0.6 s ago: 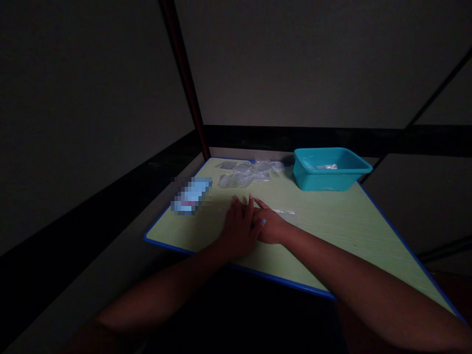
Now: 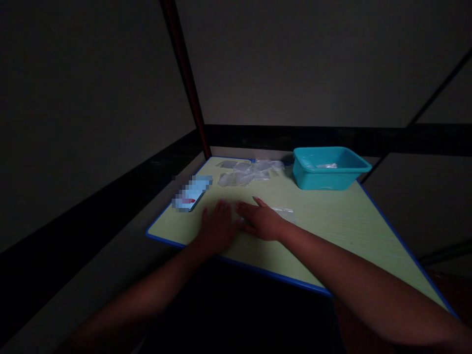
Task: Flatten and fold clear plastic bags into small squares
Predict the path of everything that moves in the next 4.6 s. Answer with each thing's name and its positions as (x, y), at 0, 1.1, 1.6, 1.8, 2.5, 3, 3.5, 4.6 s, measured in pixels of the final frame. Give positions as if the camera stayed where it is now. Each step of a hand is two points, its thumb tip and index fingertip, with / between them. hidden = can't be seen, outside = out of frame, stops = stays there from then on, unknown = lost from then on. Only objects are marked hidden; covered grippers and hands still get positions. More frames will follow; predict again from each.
clear plastic bag: (247, 213) (247, 213) (247, 213) (247, 213) (258, 213) (258, 211) (257, 213) (252, 213)
left hand: (238, 220)/(231, 205) (238, 221)/(227, 205) (246, 215)/(239, 195) (246, 208)/(242, 191) (250, 220)/(249, 202) (245, 218)/(242, 200) (231, 205)/(225, 193) (228, 217)/(228, 207)
right hand: (240, 226)/(233, 209) (268, 220)/(263, 199) (281, 212)/(275, 194) (288, 205)/(279, 193) (282, 212)/(284, 210) (278, 210)/(279, 202) (280, 213)/(283, 210) (281, 215)/(286, 215)

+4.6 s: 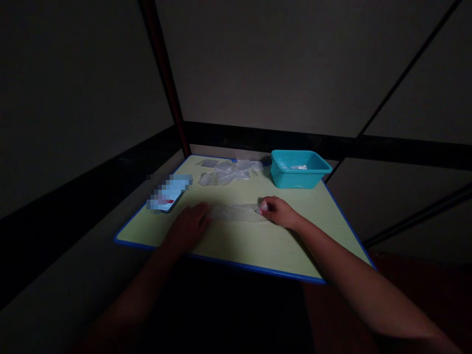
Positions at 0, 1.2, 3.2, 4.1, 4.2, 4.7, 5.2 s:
clear plastic bag: (233, 212) (237, 209) (237, 212) (230, 210) (227, 209) (215, 212) (215, 213)
left hand: (208, 217)/(209, 207) (219, 225)/(222, 213) (217, 224)/(220, 212) (219, 228)/(223, 221) (218, 226)/(223, 217) (196, 203)/(201, 193) (197, 204)/(205, 194)
right hand: (260, 212)/(264, 212) (262, 199)/(264, 191) unknown

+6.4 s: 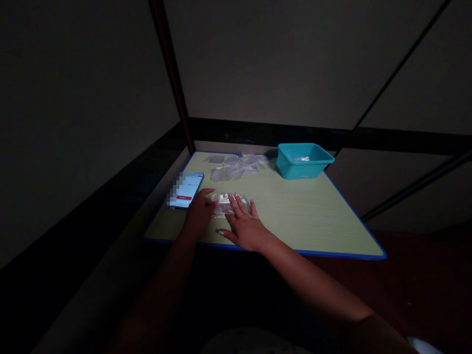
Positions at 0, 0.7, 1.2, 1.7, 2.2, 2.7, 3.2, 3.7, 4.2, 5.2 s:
left hand: (216, 204)/(215, 191) (219, 202)/(221, 194) (219, 204)/(222, 199) (217, 202)/(219, 200) (224, 197)/(216, 188) (220, 200)/(214, 188) (219, 193)/(216, 191) (222, 203)/(214, 185) (217, 197)/(212, 185) (210, 203)/(207, 193)
right hand: (219, 234)/(224, 216) (228, 232)/(234, 211) (238, 215)/(234, 198) (238, 194)/(233, 190) (236, 207)/(233, 199) (237, 198)/(239, 199) (236, 200)/(238, 197) (241, 211)/(236, 204) (242, 213)/(238, 206) (234, 202)/(230, 198)

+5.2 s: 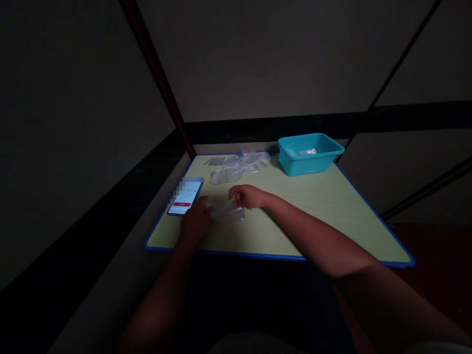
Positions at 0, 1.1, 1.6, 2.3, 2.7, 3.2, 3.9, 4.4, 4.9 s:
left hand: (210, 207)/(208, 197) (230, 218)/(227, 203) (222, 215)/(222, 203) (223, 215)/(222, 202) (223, 214)/(219, 201) (259, 218)/(251, 200) (231, 223)/(230, 205) (226, 221)/(220, 201) (225, 220)/(219, 203)
right hand: (235, 205)/(231, 201) (239, 205)/(234, 203) (235, 193)/(234, 190) (228, 228)/(235, 202) (232, 229)/(239, 202) (237, 232)/(232, 206) (232, 234)/(236, 204) (230, 235)/(235, 206) (230, 234)/(232, 208)

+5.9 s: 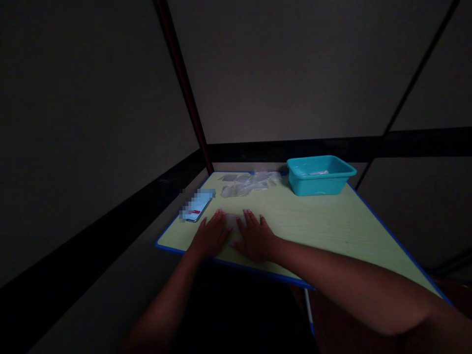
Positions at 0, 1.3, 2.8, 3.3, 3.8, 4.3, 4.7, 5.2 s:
clear plastic bag: (232, 223) (232, 223) (238, 219) (239, 217) (235, 217) (238, 218) (237, 219) (241, 216)
left hand: (227, 229)/(227, 215) (263, 214)/(265, 199) (251, 214)/(234, 231) (249, 216)/(232, 229) (247, 194)/(238, 211) (251, 206)/(237, 220) (252, 208)/(238, 220) (253, 221)/(258, 209)
right hand: (229, 244)/(237, 217) (259, 246)/(251, 222) (255, 248)/(245, 231) (260, 223)/(259, 225) (255, 252)/(241, 230) (264, 233)/(264, 239) (264, 236)/(259, 238) (260, 230)/(256, 233)

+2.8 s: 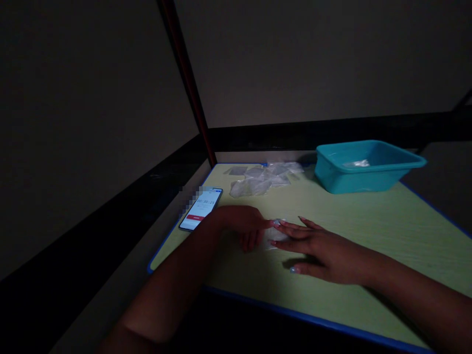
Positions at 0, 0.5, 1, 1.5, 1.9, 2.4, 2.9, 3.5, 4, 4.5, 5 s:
clear plastic bag: (271, 235) (274, 233) (268, 234) (272, 234) (270, 235) (278, 231) (292, 215) (293, 222) (290, 223) stops
left hand: (282, 223)/(258, 246) (277, 224)/(254, 242) (273, 195)/(261, 217) (280, 211)/(259, 229) (282, 215)/(260, 229) (285, 233)/(286, 213) (279, 215)/(275, 222) (279, 206)/(275, 203) (279, 232)/(284, 216) (275, 227)/(276, 221) (275, 230)/(273, 225)
right hand: (293, 271)/(272, 245) (299, 236)/(294, 237) (296, 280)/(269, 245) (307, 252)/(304, 258) (306, 255)/(295, 255) (301, 249)/(293, 250) (308, 209)/(302, 206) (306, 220)/(299, 217) (293, 241)/(280, 212) (294, 238)/(282, 213) (290, 232)/(291, 230)

